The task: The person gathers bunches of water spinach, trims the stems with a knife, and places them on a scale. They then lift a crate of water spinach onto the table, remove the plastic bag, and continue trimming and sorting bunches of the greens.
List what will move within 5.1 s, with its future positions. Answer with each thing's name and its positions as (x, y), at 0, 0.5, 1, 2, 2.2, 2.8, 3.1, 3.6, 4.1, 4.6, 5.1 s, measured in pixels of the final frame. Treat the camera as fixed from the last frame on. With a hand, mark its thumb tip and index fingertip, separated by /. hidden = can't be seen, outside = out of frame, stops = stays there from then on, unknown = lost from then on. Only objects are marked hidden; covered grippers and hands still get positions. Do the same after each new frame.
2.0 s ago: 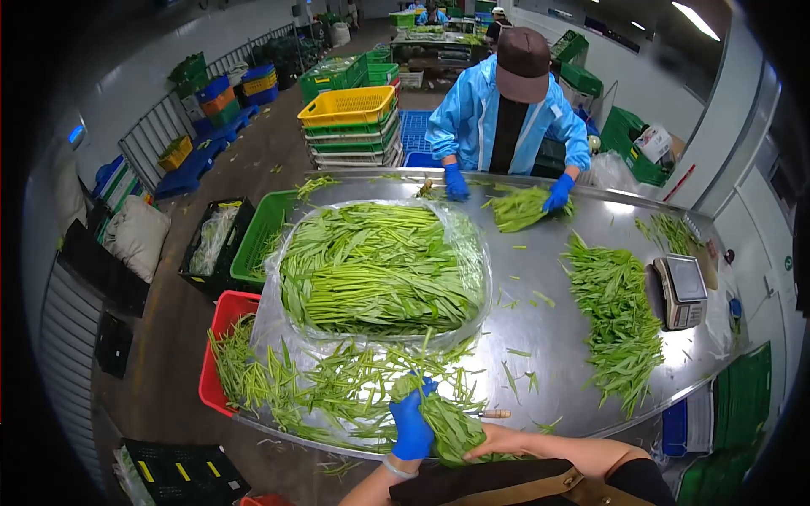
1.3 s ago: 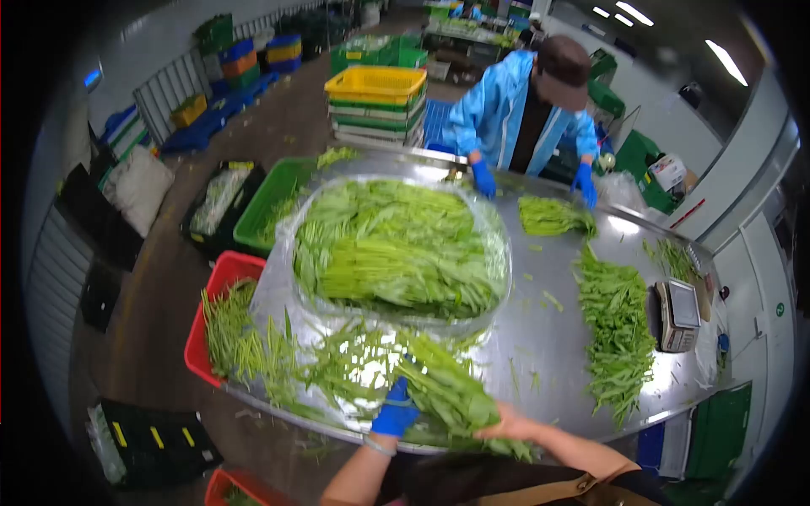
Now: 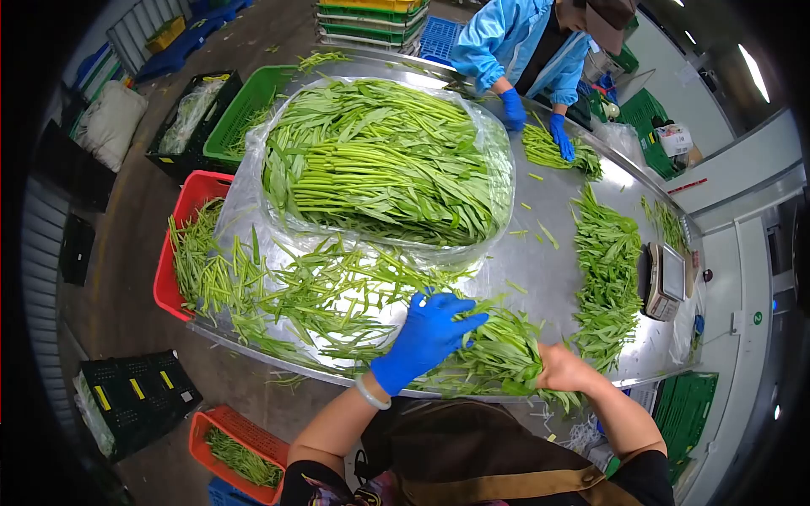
bunch of water spinach: (504, 349) (495, 339) (495, 337) (483, 346) (480, 348) (479, 349) (480, 355) (469, 374) (500, 361) (502, 366) (506, 351)
left hand: (461, 332)/(477, 315) (427, 309)/(420, 297) (459, 332)/(458, 321) (425, 313)/(431, 311) (372, 293)/(376, 288) (423, 318)/(419, 313) (455, 338)/(441, 338) (441, 344)/(452, 325) (464, 348)/(467, 321) (460, 349)/(469, 338) (408, 314)/(411, 298)
right hand: (530, 379)/(525, 354) (531, 378)/(533, 357) (520, 374)/(528, 358) (512, 385)/(521, 370) (510, 386)/(519, 371) (503, 389)/(504, 365) (509, 392)/(510, 372) (525, 404)/(517, 380) (527, 400)/(520, 374) (523, 403)/(515, 376) (534, 394)/(524, 371)

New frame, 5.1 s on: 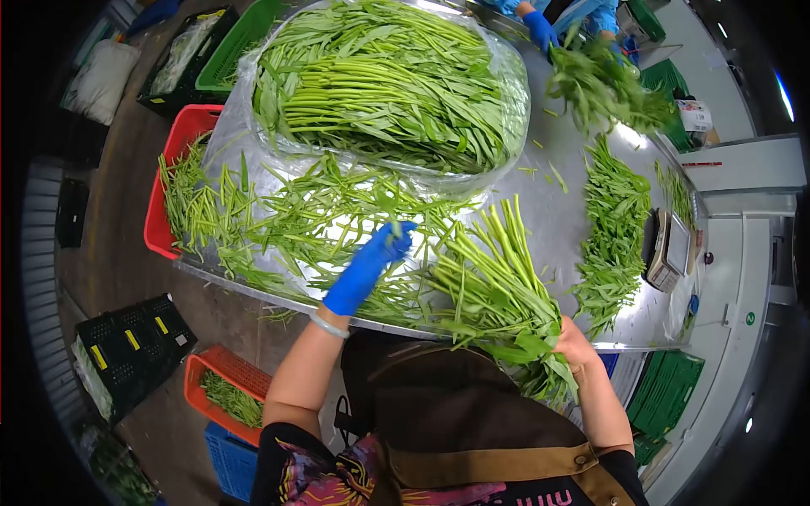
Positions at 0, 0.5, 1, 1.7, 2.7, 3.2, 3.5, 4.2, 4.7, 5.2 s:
bunch of water spinach: (509, 293) (502, 296) (509, 289) (520, 298) (528, 305) (547, 289) (544, 293) (534, 297) (531, 310) (526, 287)
left hand: (404, 243)/(408, 225) (402, 239)/(413, 224) (491, 301)/(491, 279) (354, 226)/(365, 233) (398, 235)/(406, 220) (479, 314)/(489, 288) (423, 235)/(428, 232) (478, 280)/(478, 269) (449, 255)/(456, 265) (457, 289)/(479, 283)
right hand: (535, 346)/(526, 319) (525, 344)/(523, 315) (527, 343)/(525, 308) (544, 354)/(543, 316) (550, 345)/(550, 317) (555, 323)/(556, 302) (560, 333)/(559, 315) (547, 355)/(551, 314) (545, 358)/(546, 319) (532, 341)/(533, 296)

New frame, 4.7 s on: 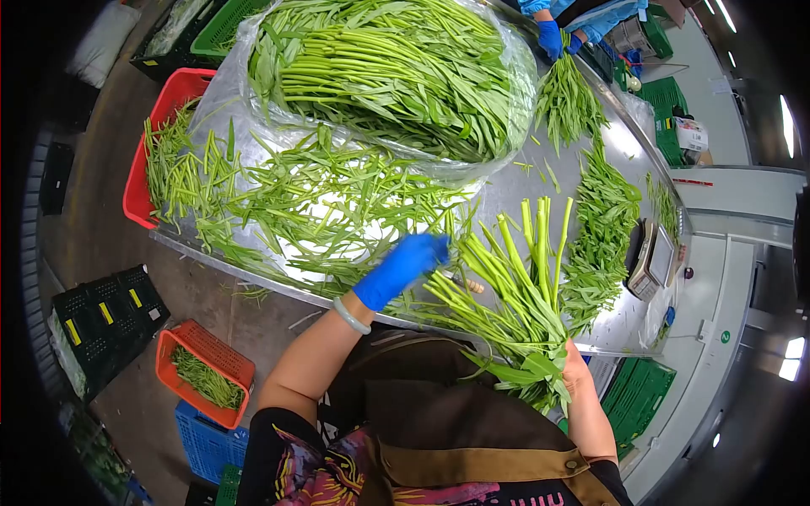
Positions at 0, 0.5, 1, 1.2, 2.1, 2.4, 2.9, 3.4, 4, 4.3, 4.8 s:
bunch of water spinach: (521, 307) (521, 285) (450, 258) (418, 262) (548, 245) (561, 227) (492, 249) (497, 248) (506, 248) (498, 252) (511, 257)
left hand: (443, 244)/(448, 255) (448, 280)/(469, 276) (448, 246)/(451, 215) (417, 223)/(428, 201) (362, 237)/(370, 236) (503, 317)/(507, 308) (468, 286)/(473, 294) (480, 292)/(481, 290) (486, 302)/(488, 295) (476, 304)/(479, 297) (492, 299)/(493, 293)
right hand: (534, 358)/(535, 318) (524, 340)/(526, 294) (466, 326)/(481, 278) (481, 304)/(511, 252) (521, 316)/(519, 305) (531, 306)/(546, 292) (486, 304)/(476, 298) (492, 302)/(478, 302) (505, 303)/(495, 303) (492, 307)/(486, 299) (495, 309)/(490, 306)

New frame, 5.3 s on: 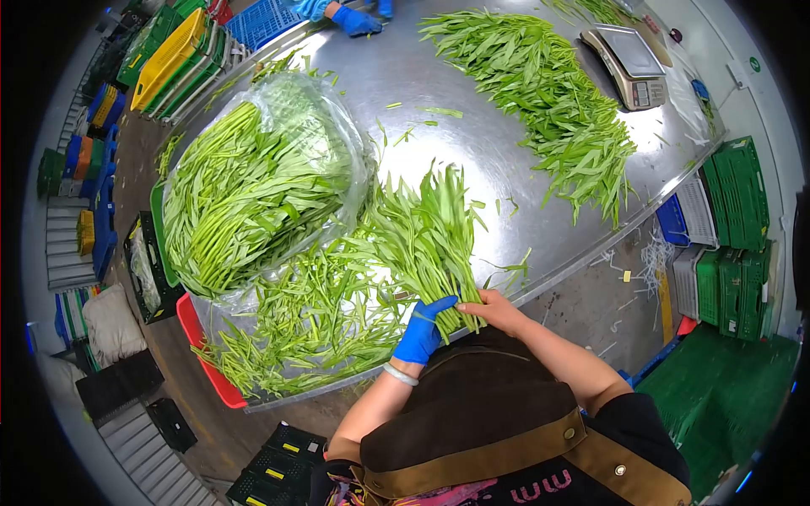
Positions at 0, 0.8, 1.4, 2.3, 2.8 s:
bunch of water spinach: (433, 247) (431, 254) (429, 255) (425, 260) (558, 176)
left hand: (451, 299)/(455, 284) (453, 305)/(466, 299) (447, 300)/(462, 294) (446, 295)/(455, 287) (530, 257)/(524, 216)
right hand: (459, 306)/(458, 305) (455, 286)/(465, 272) (462, 294)/(461, 282) (502, 287)/(522, 248) (535, 212)/(526, 207)

